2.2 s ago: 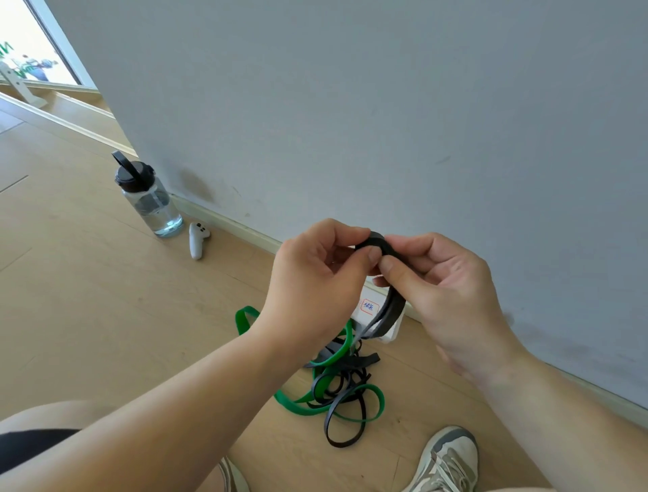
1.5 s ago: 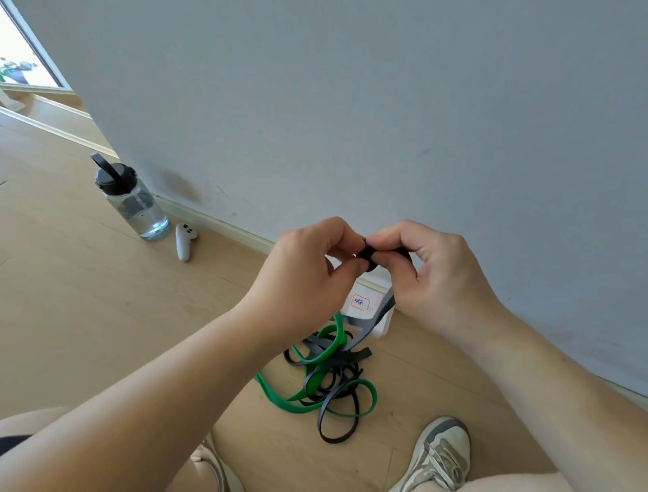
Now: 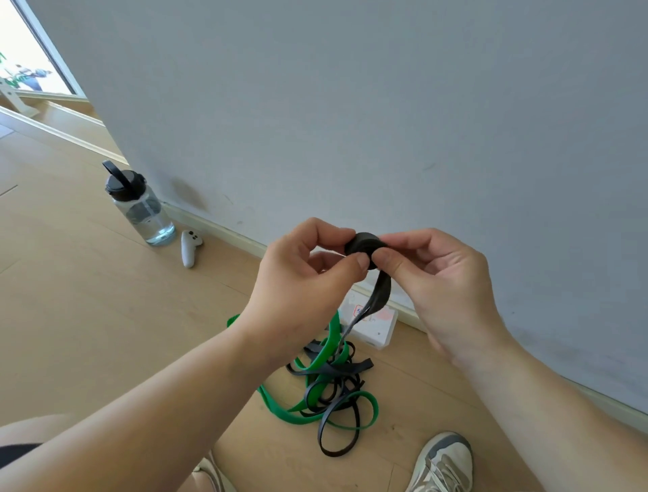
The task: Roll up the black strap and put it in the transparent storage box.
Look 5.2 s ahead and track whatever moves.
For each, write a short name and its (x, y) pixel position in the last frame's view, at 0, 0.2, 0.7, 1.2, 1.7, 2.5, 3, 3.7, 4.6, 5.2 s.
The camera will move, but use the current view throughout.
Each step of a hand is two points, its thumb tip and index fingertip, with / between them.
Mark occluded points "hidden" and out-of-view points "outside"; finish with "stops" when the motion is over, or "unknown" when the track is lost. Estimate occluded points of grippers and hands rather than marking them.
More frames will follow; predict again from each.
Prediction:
black strap: (367, 252) (366, 250) (372, 257) (375, 256) (354, 240) (355, 261) (357, 229) (358, 231) (358, 235) (364, 236)
left hand: (360, 257)/(353, 243) (361, 261)/(351, 245) (363, 266)/(370, 238) (380, 266)/(366, 240) (354, 256)/(343, 221) (346, 262)/(354, 240) (342, 244)/(330, 224) (352, 244)/(346, 217) (342, 240)/(344, 211) (350, 244)/(348, 211)
right hand: (378, 256)/(384, 241) (377, 262)/(379, 242) (384, 261)/(386, 242) (387, 255)/(376, 242) (373, 255)/(376, 235) (380, 250)/(365, 246) (375, 236)/(374, 211) (373, 244)/(374, 214) (381, 241)/(383, 221) (379, 242)/(387, 217)

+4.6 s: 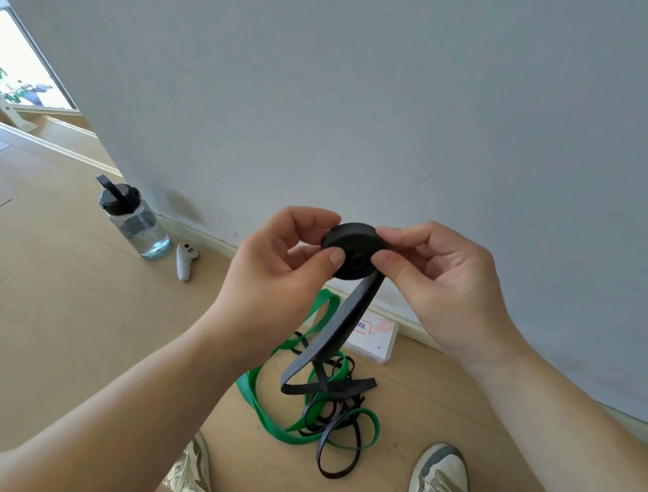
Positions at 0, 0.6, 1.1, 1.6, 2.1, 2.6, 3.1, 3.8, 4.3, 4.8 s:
black strap: (353, 252) (359, 253) (361, 266) (362, 274) (356, 258) (362, 265) (351, 282) (361, 254) (359, 264) (368, 271)
left hand: (337, 257)/(337, 227) (345, 262)/(342, 228) (342, 266)/(357, 233) (349, 277)/(362, 233) (339, 265)/(333, 237) (346, 276)/(344, 237) (336, 275)/(356, 234) (339, 256)/(349, 227) (345, 267)/(349, 239) (351, 270)/(366, 220)
right hand: (377, 258)/(379, 238) (375, 260)/(382, 234) (377, 260)/(378, 246) (383, 265)/(371, 263) (375, 266)/(367, 231) (380, 258)/(385, 236) (366, 279)/(369, 262) (381, 263)/(390, 229) (384, 259)/(379, 244) (394, 260)/(381, 249)

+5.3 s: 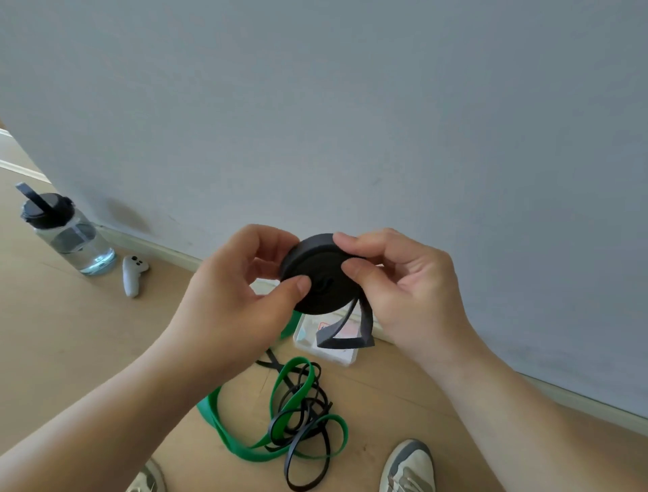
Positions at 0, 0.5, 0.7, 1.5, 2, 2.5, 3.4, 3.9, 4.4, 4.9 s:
black strap: (323, 274) (317, 285) (319, 300) (318, 284) (317, 296) (319, 300) (304, 272) (324, 308) (319, 303) (316, 283)
left hand: (304, 280)/(300, 244) (296, 285)/(309, 252) (302, 295)/(311, 245) (293, 275)/(306, 240) (297, 283)/(319, 247) (309, 294)/(300, 266) (276, 257)/(287, 225) (308, 281)/(311, 259) (310, 292)/(321, 253) (301, 276)/(300, 253)
right hand: (345, 263)/(335, 242) (335, 282)/(339, 262) (331, 286)/(338, 274) (344, 274)/(347, 243) (337, 280)/(338, 257) (341, 280)/(323, 265) (348, 265)/(348, 247) (339, 287)/(339, 265) (346, 276)/(340, 262) (348, 269)/(351, 249)

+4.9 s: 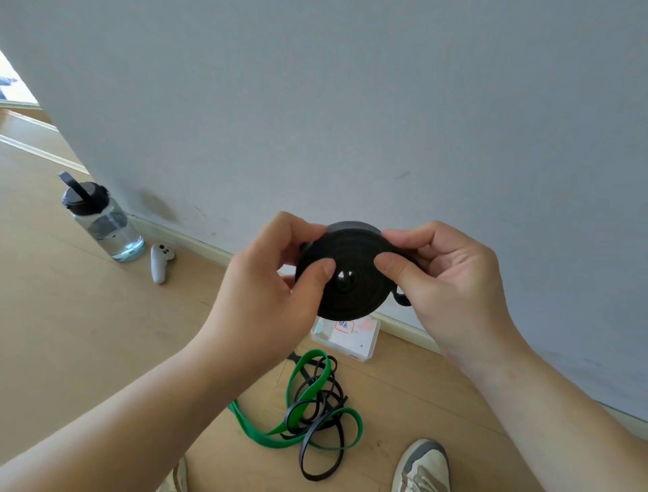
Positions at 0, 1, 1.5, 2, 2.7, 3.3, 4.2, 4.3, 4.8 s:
black strap: (345, 272) (353, 300) (350, 295) (340, 302) (271, 280) (281, 314) (293, 318) (298, 316) (286, 305)
transparent storage box: hidden hidden hidden hidden hidden (269, 287) (274, 300) (273, 298) (243, 302)
left hand: (330, 264)/(330, 241) (336, 281)/(352, 246) (330, 282)/(346, 244) (320, 280)/(338, 242) (260, 265)/(270, 244) (250, 299)/(254, 282) (270, 318)/(273, 298) (274, 312)/(274, 293) (240, 304)/(233, 295)
right hand: (377, 260)/(381, 239) (366, 272)/(367, 251) (378, 256)/(380, 250) (352, 282)/(357, 251) (279, 264)/(273, 234) (285, 305)/(284, 301) (303, 309)/(301, 303) (305, 305)/(303, 299) (293, 294)/(289, 289)

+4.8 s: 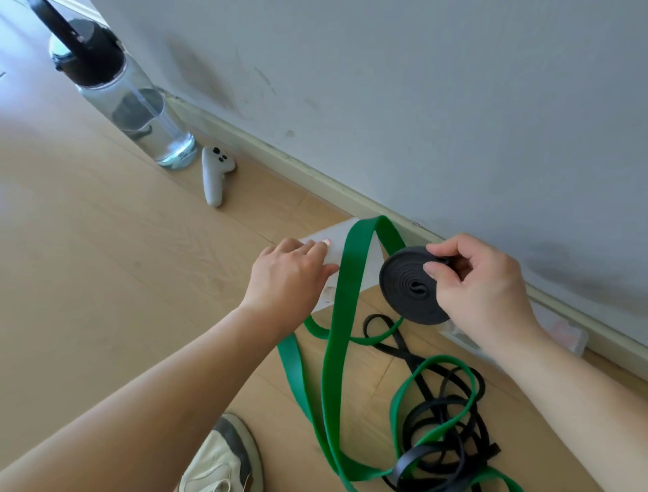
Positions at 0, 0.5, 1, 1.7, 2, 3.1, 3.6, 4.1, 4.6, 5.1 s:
black strap: (416, 286) (394, 284) (431, 289) (407, 327) (410, 322) (408, 327) (409, 315) (396, 294) (405, 311) (373, 333)
transparent storage box: (334, 262) (301, 246) (343, 251) (375, 264) (378, 265) (378, 269) (380, 268) (393, 281) (401, 293) (376, 311)
left hand: (330, 265)/(317, 245) (295, 259)/(291, 233) (332, 257)/(319, 245) (360, 286)/(357, 282) (373, 278)/(363, 269) (362, 274)/(361, 252) (344, 248)/(349, 224) (343, 220)/(340, 215) (380, 323)/(354, 305) (334, 338)/(330, 283)
right hand: (432, 266)/(428, 256) (408, 264)/(400, 260) (449, 274)/(438, 271) (421, 309)/(407, 292) (423, 302)/(410, 290) (422, 310)/(411, 299) (421, 287)/(420, 275) (410, 265)/(410, 253) (415, 290)/(414, 280) (383, 311)/(382, 300)

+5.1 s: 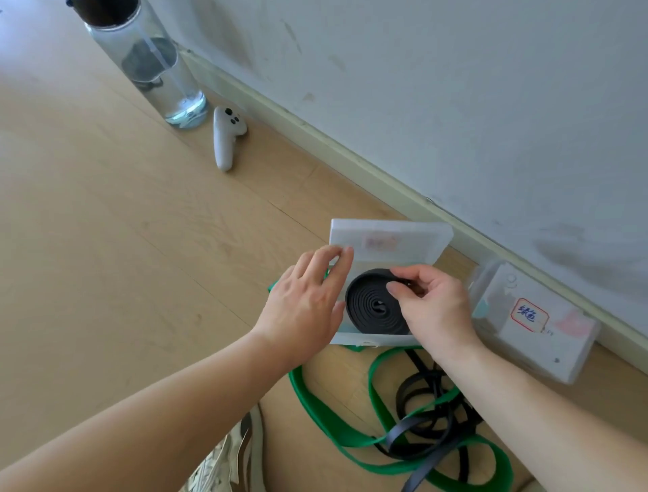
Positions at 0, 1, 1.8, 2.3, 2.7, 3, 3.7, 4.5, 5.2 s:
black strap: (380, 303) (398, 299) (400, 296) (316, 212) (277, 227) (273, 194) (346, 260) (347, 276) (346, 281)
transparent storage box: (385, 282) (394, 270) (399, 280) (317, 189) (279, 210) (258, 178) (349, 244) (340, 243) (341, 248)
left hand: (341, 306)/(340, 252) (376, 317)/(366, 250) (357, 295)/(347, 257) (253, 219)/(257, 181) (270, 282)/(266, 268) (256, 236)/(257, 240) (329, 288)/(327, 259) (341, 304)/(335, 248) (336, 304)/(342, 243)
right hand: (391, 283)/(392, 272) (407, 278)/(403, 263) (414, 273)/(414, 258) (326, 190)/(320, 179) (287, 206)/(279, 195) (287, 176)/(278, 166) (360, 238)/(358, 228) (359, 254)/(350, 247) (355, 258)/(347, 253)

